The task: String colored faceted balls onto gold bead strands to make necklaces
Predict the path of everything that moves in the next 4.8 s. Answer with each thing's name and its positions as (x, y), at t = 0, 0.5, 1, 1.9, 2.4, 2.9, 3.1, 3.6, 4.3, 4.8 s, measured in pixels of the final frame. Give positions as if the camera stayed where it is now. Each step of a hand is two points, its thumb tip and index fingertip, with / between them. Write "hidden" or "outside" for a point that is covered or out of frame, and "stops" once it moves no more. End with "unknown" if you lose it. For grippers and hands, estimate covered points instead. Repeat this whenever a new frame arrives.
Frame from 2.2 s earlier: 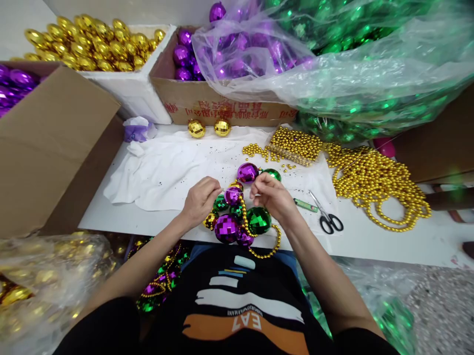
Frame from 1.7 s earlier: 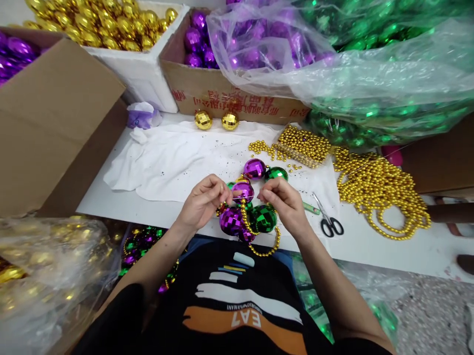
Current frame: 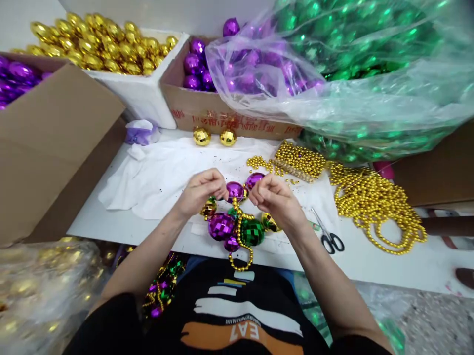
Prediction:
left hand: (225, 181)/(218, 189) (227, 200)/(222, 207) (239, 207)/(239, 204) (237, 199)/(234, 201) (235, 197)/(231, 196) (231, 195)/(236, 195) (230, 193)/(237, 193) (231, 193)/(234, 194) (223, 197)/(223, 202) (219, 197)/(215, 201)
right hand: (261, 186)/(265, 191) (251, 206)/(255, 210) (236, 194)/(240, 197) (240, 192)/(238, 194) (239, 203)/(239, 208) (234, 197)/(235, 200) (233, 198)/(235, 201) (239, 193)/(241, 195) (274, 199)/(275, 202) (261, 194)/(267, 201)

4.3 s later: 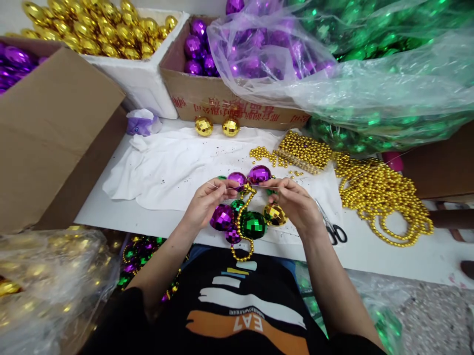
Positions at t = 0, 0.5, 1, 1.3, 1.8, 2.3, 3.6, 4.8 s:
necklace of purple, green and gold faceted balls: (246, 209) (242, 208) (239, 209) (244, 216) (242, 218) (254, 214) stops
black-handled scissors: (333, 229) (333, 229) (333, 229) (333, 229) (333, 229) (333, 229) (327, 224) (274, 216)
left hand: (226, 185)/(225, 191) (221, 185)/(217, 190) (222, 184)/(219, 189) (241, 184)/(238, 185) (248, 175)/(245, 175) (259, 193)/(252, 175) (259, 184)/(251, 186) (256, 188)/(250, 191)
right hand: (277, 187)/(279, 191) (265, 181)/(270, 189) (261, 184)/(266, 190) (245, 178)/(250, 183) (239, 177)/(238, 178) (264, 175)/(257, 180) (333, 232)/(332, 221) (271, 227)/(262, 210)

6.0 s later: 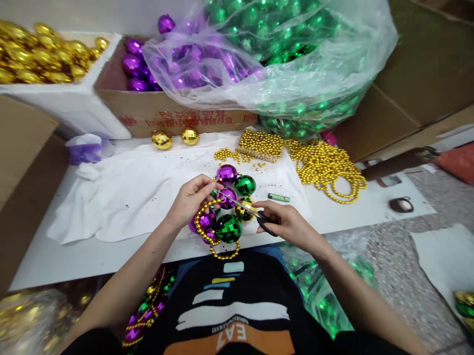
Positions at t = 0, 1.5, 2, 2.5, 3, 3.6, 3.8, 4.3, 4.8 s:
necklace of purple, green and gold faceted balls: (224, 209) (238, 202) (239, 203) (234, 208) (234, 204) (226, 200) (229, 200) (234, 205) (248, 212)
black-handled scissors: (256, 214) (314, 194) (312, 202) (314, 206) stops
green lighter: (278, 197) (278, 197) (278, 197) (279, 197) (281, 206) (269, 214) (270, 216) (272, 207) (320, 162)
left hand: (220, 182)/(216, 188) (294, 246)/(312, 242) (240, 218)/(235, 214) (239, 213)/(236, 218) (236, 202)/(239, 204) (241, 200)/(239, 200) (246, 205)/(245, 205) (237, 215)/(255, 203) (260, 189)/(269, 164)
right hand: (258, 223)/(248, 209) (309, 203)/(308, 195) (314, 207)/(311, 202) (291, 197)/(285, 192) (278, 202)/(279, 201) (270, 208)/(257, 210) (267, 214)/(263, 211) (252, 205)/(254, 200) (280, 173)/(281, 169)

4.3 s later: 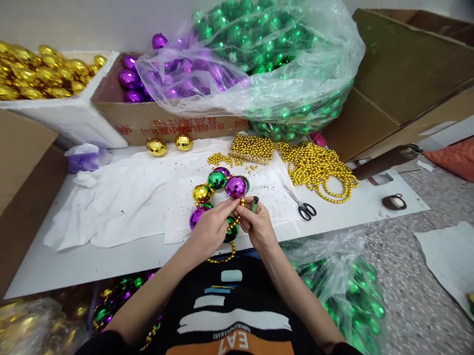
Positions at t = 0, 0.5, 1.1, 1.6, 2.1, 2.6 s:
necklace of purple, green and gold faceted balls: (218, 205) (223, 208) stops
green lighter: (254, 206) (278, 160) (254, 190) (249, 194) (245, 194) (244, 194)
left hand: (224, 215)/(242, 203) (238, 187)/(248, 164) (233, 180)/(232, 174) (231, 191)/(236, 183) (230, 194)/(235, 184) (228, 195)/(233, 184)
right hand: (238, 205)/(241, 201) (256, 172)/(257, 169) (246, 191)/(243, 192) (254, 180)/(237, 197) (247, 184)/(239, 196) (245, 185)/(238, 195)

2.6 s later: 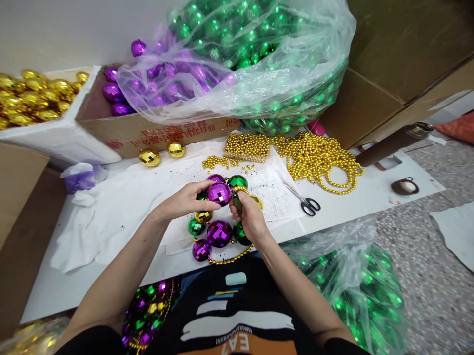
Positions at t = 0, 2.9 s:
necklace of purple, green and gold faceted balls: (220, 219) outside
green lighter: (237, 202) outside

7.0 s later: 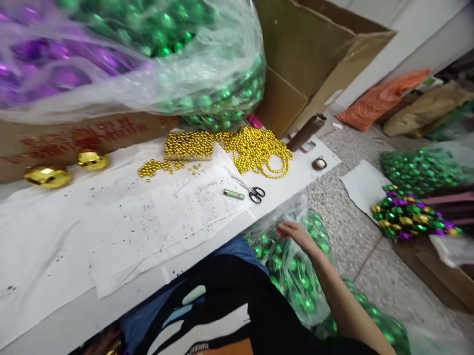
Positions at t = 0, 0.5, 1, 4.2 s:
right hand: (276, 227)/(279, 235) (266, 185)/(266, 189) (281, 154)/(279, 161) (243, 221)/(236, 219)

